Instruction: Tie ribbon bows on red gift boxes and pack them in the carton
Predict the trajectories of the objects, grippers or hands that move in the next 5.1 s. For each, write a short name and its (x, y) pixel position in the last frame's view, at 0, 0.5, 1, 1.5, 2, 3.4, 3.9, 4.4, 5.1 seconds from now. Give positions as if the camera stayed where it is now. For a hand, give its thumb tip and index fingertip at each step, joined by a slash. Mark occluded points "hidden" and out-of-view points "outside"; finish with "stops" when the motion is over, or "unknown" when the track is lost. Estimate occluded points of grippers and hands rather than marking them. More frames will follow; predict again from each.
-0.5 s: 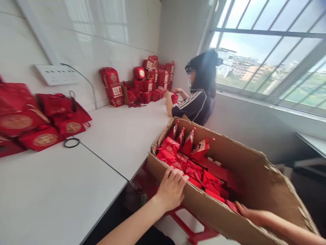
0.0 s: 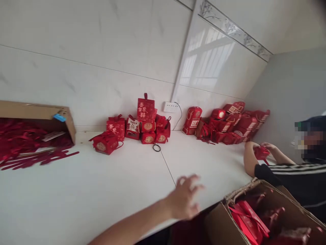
red gift box with ribbon bow and cord handles: (106, 143) (104, 142) (128, 161) (125, 166) (128, 172) (124, 166) stops
left hand: (200, 205)/(205, 186) (109, 148)/(91, 140) (121, 165)/(115, 161) (113, 159)/(118, 153) (121, 170)/(119, 154) (124, 169)/(117, 155) (126, 166)/(120, 156) (125, 166)/(124, 163) (124, 165)/(126, 166)

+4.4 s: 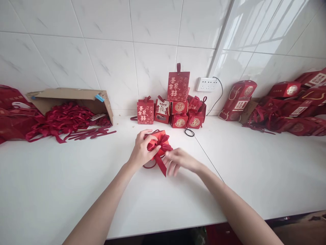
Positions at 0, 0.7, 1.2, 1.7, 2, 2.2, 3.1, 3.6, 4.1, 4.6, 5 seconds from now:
red gift box with ribbon bow and cord handles: (158, 145) (157, 145) (159, 147) (162, 145) (161, 145) (162, 145) (164, 146) (163, 145) (162, 146) (163, 147) (161, 152)
left hand: (158, 144)/(157, 141) (157, 143)/(158, 144) (158, 144)/(152, 137) (153, 140)/(151, 143) (152, 140)/(149, 147) (153, 141)/(150, 146) (155, 141)/(150, 149) (152, 139)/(151, 145) (154, 140)/(150, 146) (154, 141)/(150, 147) (152, 141)/(147, 148)
right hand: (163, 151)/(164, 165) (167, 155)/(173, 159) (168, 142)/(172, 149) (170, 140)/(174, 149) (171, 140)/(175, 151) (172, 140)/(175, 151) (172, 141)/(177, 151) (174, 140)/(178, 151) (173, 142)/(178, 149) (167, 161)/(170, 129) (169, 158)/(168, 132)

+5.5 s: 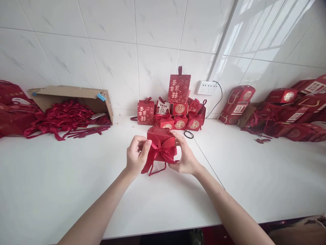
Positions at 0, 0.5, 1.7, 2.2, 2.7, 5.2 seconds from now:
red gift box with ribbon bow and cord handles: (161, 145) (165, 144) (223, 174) (246, 175) (265, 188) hidden
left hand: (150, 140)/(147, 146) (164, 164)/(164, 169) (155, 143)/(153, 146) unknown
right hand: (170, 161)/(171, 133) (170, 160)/(180, 135) (241, 167)/(229, 174) (266, 174)/(241, 175) (299, 186)/(270, 187) unknown

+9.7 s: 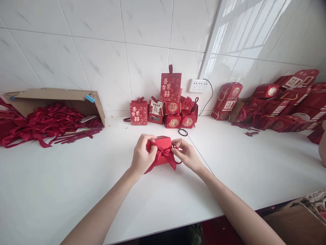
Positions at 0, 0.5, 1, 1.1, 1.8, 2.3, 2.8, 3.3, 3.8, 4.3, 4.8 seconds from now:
red gift box with gold emblem and ribbon bow: (162, 150) (163, 150) (165, 152) (165, 152) (163, 160) (163, 162) (164, 162) (163, 164) (166, 158) (164, 160) (165, 165)
left hand: (151, 145)/(156, 141) (152, 141)/(154, 141) (155, 145)/(155, 145) (153, 144)/(154, 146) (154, 143)/(154, 144) (153, 144)/(151, 147) (149, 147)/(155, 149) (158, 149)/(163, 149) (164, 153)/(163, 156) stops
right hand: (172, 148)/(177, 151) (174, 148)/(179, 150) (175, 149)/(181, 152) (176, 150)/(182, 153) (174, 153)/(180, 158) (174, 154)/(180, 160) (175, 146)/(177, 149) (164, 173)/(166, 165) (157, 173)/(151, 176) (164, 186)/(159, 181) (176, 159)/(188, 165)

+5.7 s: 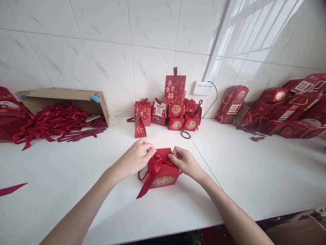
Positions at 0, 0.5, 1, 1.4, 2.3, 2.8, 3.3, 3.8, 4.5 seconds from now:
left hand: (153, 148)/(153, 156) (161, 155)/(156, 160) (157, 153)/(155, 156) (153, 149)/(156, 148) (151, 152)/(154, 152) (154, 162)/(150, 166) (155, 153)/(147, 163) (156, 155)/(147, 165) (158, 157)/(156, 151)
right hand: (168, 154)/(178, 159) (170, 154)/(179, 160) (170, 154)/(178, 159) (170, 153)/(178, 159) (170, 154)/(179, 159) (170, 154)/(178, 160) (174, 152)/(181, 159) (179, 147)/(185, 154) (166, 190)/(155, 190)

